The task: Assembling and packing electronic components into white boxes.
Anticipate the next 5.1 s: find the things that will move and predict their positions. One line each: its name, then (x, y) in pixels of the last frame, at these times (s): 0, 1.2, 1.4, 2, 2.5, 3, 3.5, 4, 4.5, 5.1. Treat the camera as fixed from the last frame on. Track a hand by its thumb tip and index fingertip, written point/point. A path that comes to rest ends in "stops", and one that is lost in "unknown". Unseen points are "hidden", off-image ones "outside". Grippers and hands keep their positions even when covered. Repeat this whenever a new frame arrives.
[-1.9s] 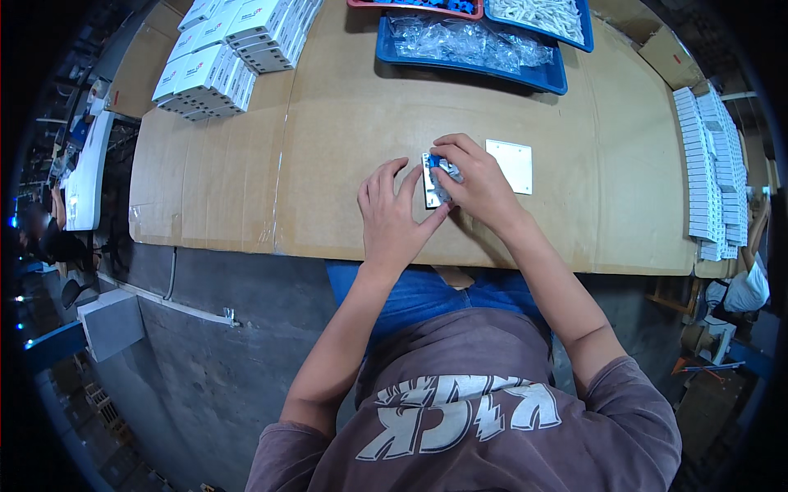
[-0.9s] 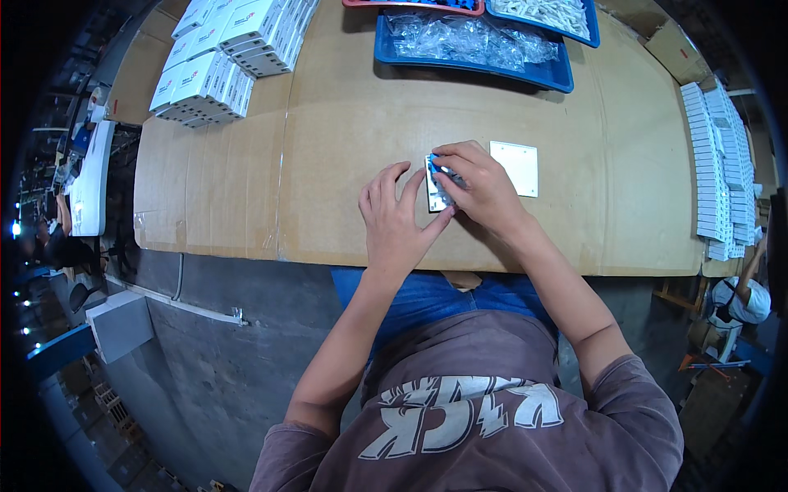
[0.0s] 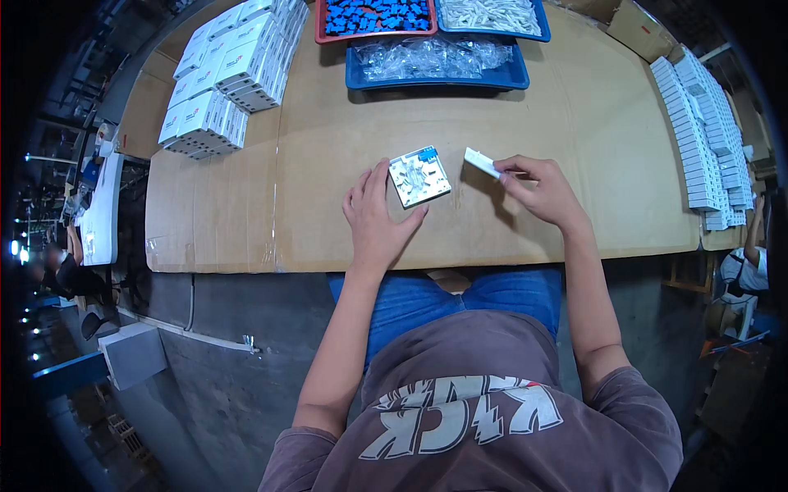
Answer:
white square box base with blue connector: (419, 177) (433, 217) (441, 221) (447, 221) (453, 216) (466, 218) (460, 214) (465, 219) (461, 227) (459, 217)
white square box lid: (484, 164) (504, 162) (485, 173) (452, 188) (451, 196) (457, 192) (455, 192) (456, 196) (456, 205) (460, 194)
left hand: (423, 209)/(385, 163) (391, 193)/(447, 185) (403, 193)/(458, 191) (410, 194)/(455, 190) (421, 187)/(461, 180) (431, 182)/(475, 181) (427, 186)/(467, 177) (433, 184)/(472, 180) (432, 191)/(470, 190) (425, 188)/(465, 180)
right hand: (503, 182)/(499, 168) (546, 144)/(491, 115) (522, 143)/(470, 126) (462, 192)/(436, 177) (459, 199)/(432, 185) (456, 192)/(439, 186) (451, 195)/(431, 185) (454, 196)/(440, 191) (449, 200)/(448, 219) (462, 188)/(438, 184)

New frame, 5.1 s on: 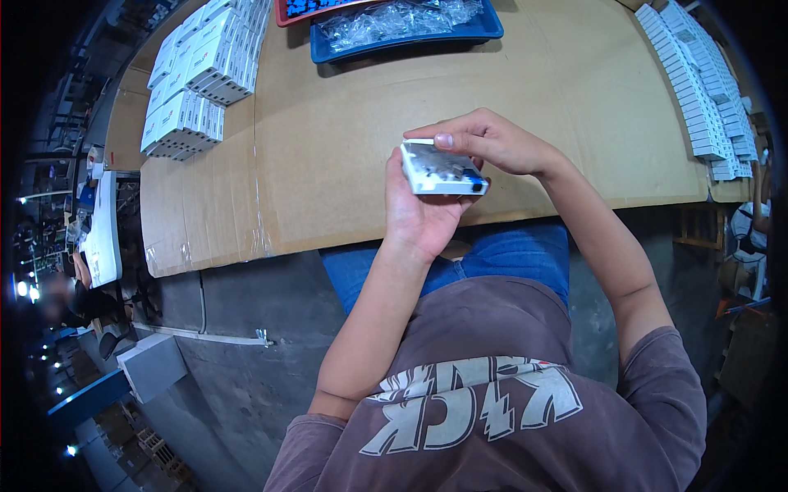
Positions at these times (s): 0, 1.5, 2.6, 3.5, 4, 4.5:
white square box base with blue connector: (442, 173) (444, 173) (456, 179) (452, 186) (469, 160) (447, 143)
white square box lid: (433, 145) (435, 144) (448, 155) (458, 175) (472, 183) (456, 160)
left hand: (401, 148)/(444, 134) (407, 148)/(448, 138) (421, 149)/(462, 146) (418, 143)/(467, 133) (454, 176)/(465, 146) (444, 160)/(449, 131)
right hand: (434, 138)/(412, 141) (440, 138)/(421, 148) (447, 148)/(426, 152) (466, 161)/(449, 117) (499, 164)/(489, 144) (483, 161)/(477, 135)

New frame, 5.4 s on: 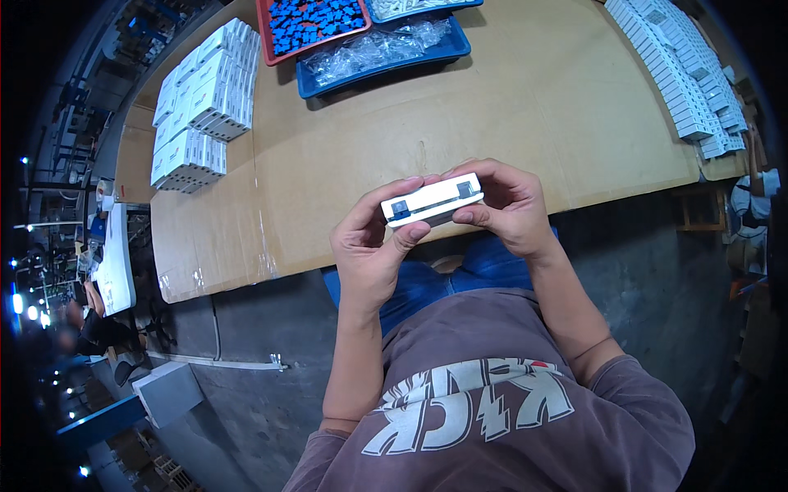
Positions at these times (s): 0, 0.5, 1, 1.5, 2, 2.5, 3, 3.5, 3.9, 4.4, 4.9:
white square box base with blue connector: (431, 197) (427, 181) (414, 161) (394, 167) (409, 162) (403, 137) (455, 128) (568, 105) (666, 79) (668, 59) (665, 41)
white square box lid: (435, 214) (430, 196) (416, 170) (399, 174) (413, 167) (396, 125) (443, 123) (562, 102) (662, 77) (664, 57) (662, 39)
left hand: (430, 227)/(411, 181) (427, 222)/(407, 174) (422, 202)/(406, 160) (413, 199)/(401, 171) (371, 171)/(397, 154) (400, 169)/(394, 152) (365, 240)/(372, 192) unknown
right hand: (453, 218)/(448, 178) (449, 213)/(445, 172) (440, 192)/(435, 161) (419, 188)/(412, 151) (434, 181)/(428, 156) (425, 166)/(439, 119) (429, 171)/(452, 103) (556, 103)/(567, 84) (667, 69)/(676, 74) (683, 44)/(677, 47) (665, 22)/(669, 34)

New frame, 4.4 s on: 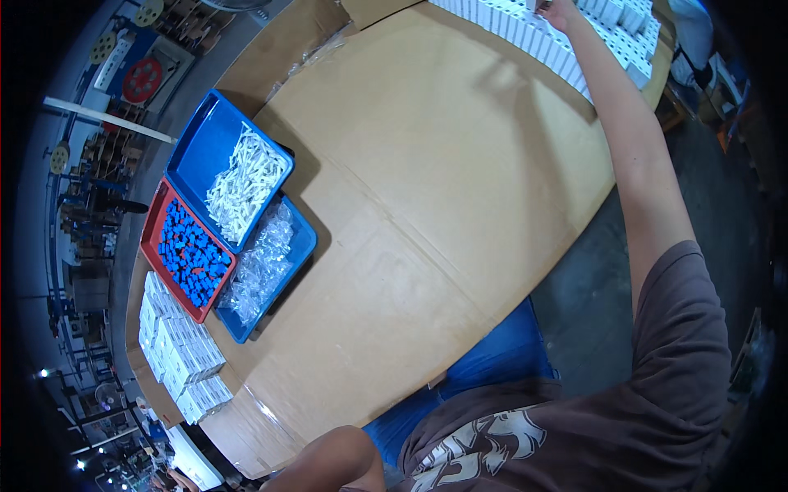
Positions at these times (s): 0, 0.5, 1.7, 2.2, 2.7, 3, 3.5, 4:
white square box base with blue connector: (537, 7) outside outside outside outside outside hidden hidden
white square box lid: (532, 7) outside outside outside outside outside hidden hidden
right hand: outside outside outside outside outside (499, 4)/outside (473, 270)/(469, 262) (399, 372)/(394, 362)

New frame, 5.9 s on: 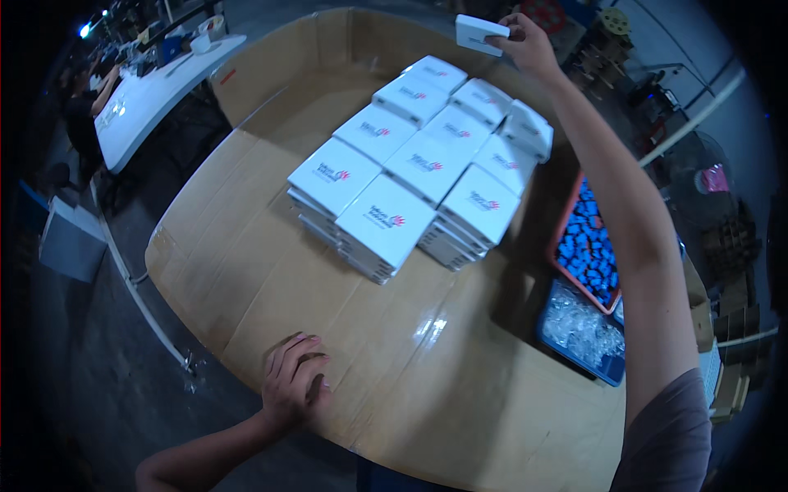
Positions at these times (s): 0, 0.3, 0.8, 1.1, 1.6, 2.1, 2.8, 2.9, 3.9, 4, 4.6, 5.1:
white square box with red logo: (481, 36) (636, 100) (652, 443) outside (553, 482) (544, 485) (539, 479) (539, 480) (541, 484) (543, 484) (536, 481) (527, 471)
left hand: (320, 383)/(322, 367) (315, 374)/(313, 373) (440, 414)/(436, 392) (565, 459)/(571, 472) (553, 474)/(553, 466) (542, 479)/(546, 466) (545, 484)/(541, 445) (546, 485)/(544, 447) (550, 477)/(543, 470) (550, 476)/(545, 474) (539, 473)/(535, 470) (540, 472)/(532, 434)
right hand: (488, 43)/(497, 30) (645, 127)/(661, 101) (658, 449)/(679, 414) outside/(559, 481) outside/(561, 473) outside/(551, 479) (560, 472)/(554, 454) (558, 473)/(557, 456) outside/(556, 466) outside/(559, 465) outside/(553, 465) (529, 486)/(535, 461)

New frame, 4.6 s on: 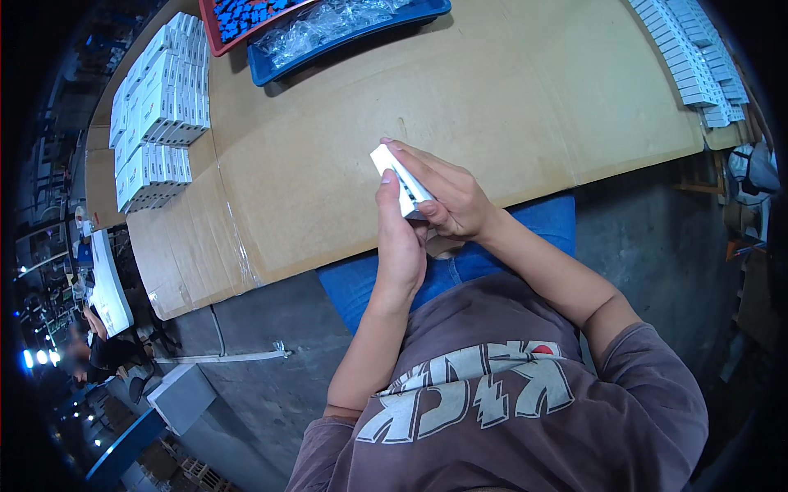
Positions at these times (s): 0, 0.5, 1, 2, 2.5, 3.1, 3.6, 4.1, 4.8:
white square box with red logo: (403, 182) (377, 179) (374, 188) (374, 211) (372, 216) (379, 188) (374, 195) (379, 206) (390, 194)
left hand: (383, 170)/(421, 170) (367, 168)/(351, 140) (367, 186)/(340, 146) (386, 260)/(342, 159) (356, 262)/(350, 172) (376, 217)/(351, 149) (374, 225)/(353, 162) (369, 228)/(357, 168) (329, 188)/(376, 154)
right hand: (423, 215)/(400, 146) (397, 195)/(384, 161) (395, 211)/(385, 173) (373, 227)/(378, 170) (377, 230)/(377, 183) (381, 210)/(378, 171) (380, 215)/(373, 174) (393, 215)/(375, 181) (409, 233)/(391, 155)

